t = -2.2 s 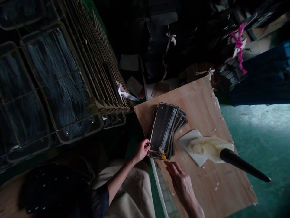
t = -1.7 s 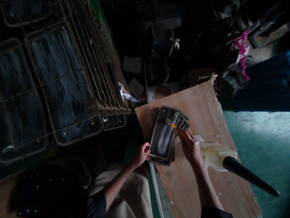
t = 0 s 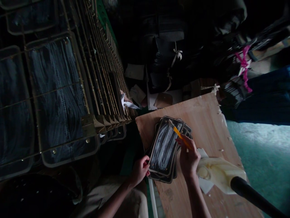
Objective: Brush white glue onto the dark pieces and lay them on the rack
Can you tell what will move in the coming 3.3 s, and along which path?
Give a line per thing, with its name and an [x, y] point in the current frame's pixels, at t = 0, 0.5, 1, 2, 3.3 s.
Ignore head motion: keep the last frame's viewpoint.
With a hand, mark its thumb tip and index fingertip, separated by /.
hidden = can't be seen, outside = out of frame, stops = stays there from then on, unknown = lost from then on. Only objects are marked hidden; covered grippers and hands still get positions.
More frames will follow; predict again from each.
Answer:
yellow-handled glue brush: [177, 131] [183, 132] [166, 164] [181, 169] [180, 142]
left hand: [150, 165]/[150, 162] [150, 165]/[151, 162] [150, 165]/[150, 162] [152, 167]/[151, 163] [156, 176]/[159, 168]
right hand: [181, 141]/[180, 136] [186, 142]/[185, 136] [174, 177]/[171, 169] [186, 182]/[186, 175] [186, 154]/[183, 147]

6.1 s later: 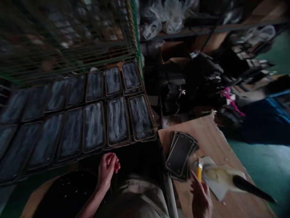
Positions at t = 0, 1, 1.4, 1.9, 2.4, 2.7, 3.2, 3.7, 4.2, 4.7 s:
yellow-handled glue brush: hidden [192, 154] [183, 171] [187, 149] [183, 151] [176, 170] [194, 148] [192, 149] [194, 148] [184, 171]
left hand: [120, 155]/[118, 155] [170, 164]/[168, 165] stops

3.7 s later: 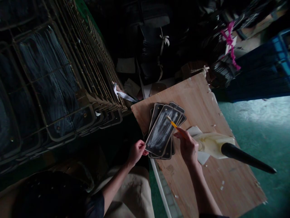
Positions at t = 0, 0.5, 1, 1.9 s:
yellow-handled glue brush: [174, 124] [177, 121] [164, 153] [171, 147]
right hand: [178, 134]/[175, 130] [179, 130]/[178, 126] [167, 166]/[165, 159] [175, 158]/[174, 152]

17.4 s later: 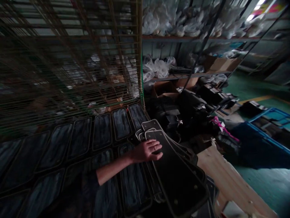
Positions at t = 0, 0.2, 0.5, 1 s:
yellow-handled glue brush: hidden [212, 169] [191, 145] [198, 159]
fanned stack of dark pieces: [174, 170] [164, 170] [161, 167] [155, 168]
left hand: [159, 157]/[162, 156] [152, 160]/[157, 159] [146, 158]/[155, 155] [139, 156]/[146, 146]

